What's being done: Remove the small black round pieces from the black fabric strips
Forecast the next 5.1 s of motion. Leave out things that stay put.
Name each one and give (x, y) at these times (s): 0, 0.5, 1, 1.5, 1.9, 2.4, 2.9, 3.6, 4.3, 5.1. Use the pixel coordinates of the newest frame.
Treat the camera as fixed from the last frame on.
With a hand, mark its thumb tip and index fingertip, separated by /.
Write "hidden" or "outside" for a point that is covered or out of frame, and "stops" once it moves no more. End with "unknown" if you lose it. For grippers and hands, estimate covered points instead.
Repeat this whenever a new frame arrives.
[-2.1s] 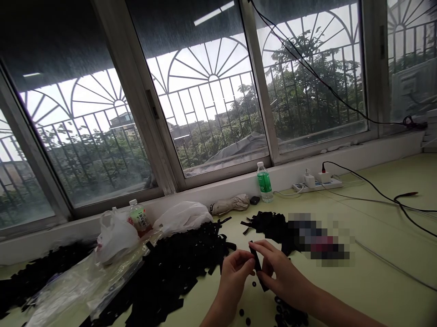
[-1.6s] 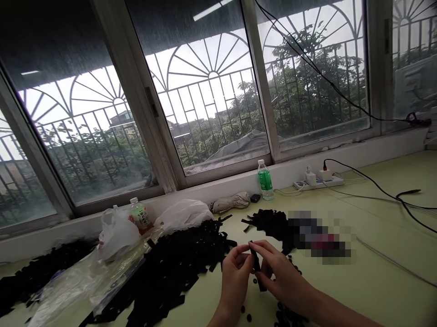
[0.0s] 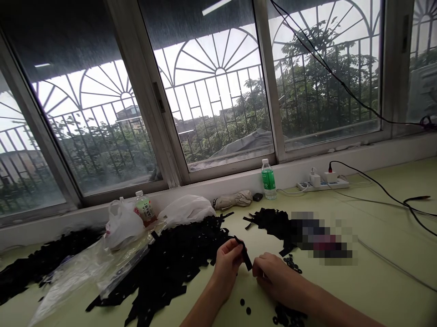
black fabric strip: (245, 254) (256, 266) (256, 260) (256, 257) (258, 256) (255, 252) hidden hidden hidden hidden
black fabric strip: hidden hidden hidden hidden hidden hidden hidden (281, 240) (278, 243) (269, 251)
left hand: (244, 244)/(242, 246) (259, 255)/(258, 255) (260, 253)/(259, 254) (257, 254)/(258, 257) (259, 253)/(259, 259) (256, 249)/(254, 256) (213, 239)/(208, 230) (230, 262)/(238, 263) (270, 284)/(284, 284) (262, 280)/(266, 288)
right hand: (265, 275)/(256, 279) (255, 253)/(256, 256) (256, 255)/(258, 253) (255, 254)/(256, 253) (257, 255)/(258, 257) (259, 248)/(258, 251) (284, 234)/(280, 234) (286, 240)/(288, 245) (271, 238)/(266, 234) (262, 248)/(255, 236)

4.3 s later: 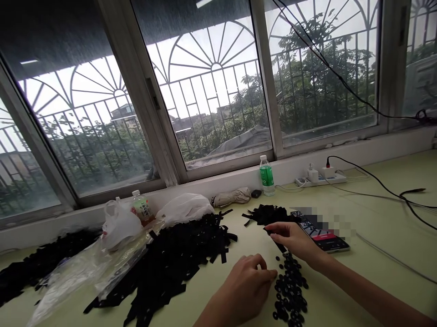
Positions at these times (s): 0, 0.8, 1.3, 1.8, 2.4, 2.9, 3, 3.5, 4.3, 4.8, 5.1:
black fabric strip: (277, 240) (267, 248) (266, 258) (262, 265) (259, 263) (235, 243) (235, 243) (231, 243) (238, 245) (252, 259) (251, 257)
left hand: (269, 281)/(283, 280) (261, 277)/(265, 284) (253, 257)/(258, 262) (262, 257)/(258, 257) (258, 250)/(257, 251) (234, 238)/(231, 239) (235, 238)/(231, 239) (230, 236)/(225, 237) (238, 239)/(234, 240) (254, 250)/(253, 249) (254, 249)/(254, 245)
right hand: (269, 235)/(264, 230) (260, 245)/(253, 233) (261, 256)/(253, 235) (259, 267)/(248, 239) (259, 266)/(245, 240) (255, 314)/(247, 320) (253, 313)/(248, 320) (249, 286)/(240, 290) (258, 279)/(252, 285) (255, 249)/(254, 251) (254, 248)/(252, 249)

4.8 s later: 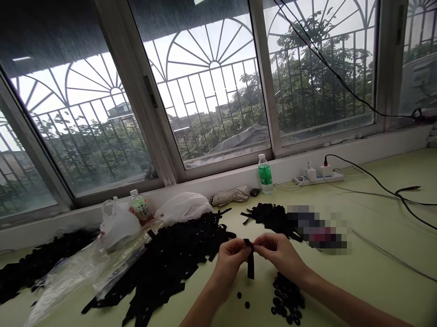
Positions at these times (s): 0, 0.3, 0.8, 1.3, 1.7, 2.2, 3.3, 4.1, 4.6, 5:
black fabric strip: (251, 257) (250, 255) (254, 252) (235, 237) hidden hidden hidden hidden hidden hidden
black fabric strip: hidden hidden hidden hidden hidden (280, 229) (260, 243) (261, 248) (260, 244) (259, 244)
small black round piece: (247, 304) (247, 304) (247, 304) (247, 304) (247, 304) (247, 304) (251, 288) hidden hidden hidden
left hand: (253, 248)/(252, 247) (253, 247)/(253, 243) (256, 246)/(255, 251) (236, 232)/(234, 235) (212, 234)/(203, 225) (251, 271)/(256, 273) (255, 291)/(249, 281) (246, 273)/(246, 273) (242, 268)/(247, 267) (252, 262)/(251, 260)
right hand: (253, 247)/(253, 249) (253, 246)/(251, 247) (252, 250)/(257, 256) (263, 233)/(258, 235) (283, 229)/(282, 231) (279, 225)/(273, 216) (259, 249)/(253, 228) (259, 251)/(252, 238) (262, 249)/(253, 234) (260, 255)/(251, 230)

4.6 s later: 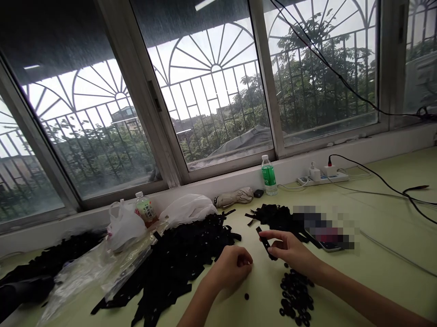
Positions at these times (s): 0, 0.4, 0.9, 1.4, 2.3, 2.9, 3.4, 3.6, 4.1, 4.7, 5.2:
black fabric strip: (266, 244) (265, 245) (258, 249) (248, 244) (246, 244) (254, 248) (260, 254) (262, 256) (262, 255) (266, 259) (266, 258)
small black round piece: hidden hidden hidden hidden (288, 254) (269, 247) (265, 250) hidden hidden hidden hidden
left hand: (248, 268)/(254, 267) (258, 262)/(258, 261) (265, 257)/(258, 255) (252, 244)/(248, 243) (250, 244)/(247, 242) (258, 251)/(258, 248) (263, 257)/(262, 255) (266, 260)/(263, 257) (265, 255)/(263, 256) (269, 261)/(264, 261) (273, 260)/(266, 260)
right hand: (269, 250)/(259, 235) (266, 255)/(257, 231) (267, 266)/(249, 238) (274, 241)/(268, 244) (292, 253)/(290, 258) (270, 247)/(270, 252) (266, 251)/(267, 254) (265, 255)/(264, 259) (264, 254)/(263, 261) (263, 261)/(271, 266) (261, 259)/(271, 265)

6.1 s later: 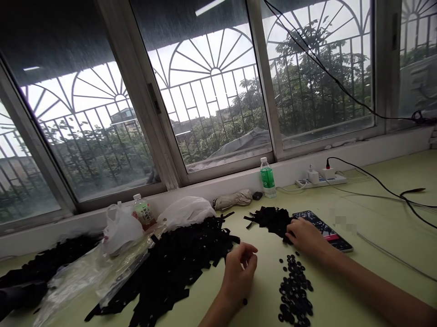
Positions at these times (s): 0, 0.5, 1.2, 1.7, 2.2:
black fabric strip: hidden (286, 234) (282, 234) (281, 242) (273, 250)
left hand: (256, 257)/(259, 257) (253, 307)/(251, 297) (257, 281)/(254, 281) (255, 276)/(255, 278) (254, 273)/(256, 267)
right hand: (289, 233)/(290, 241) (291, 235)/(282, 231) (287, 235)/(276, 226) (277, 231)/(275, 224) (271, 246)/(262, 234)

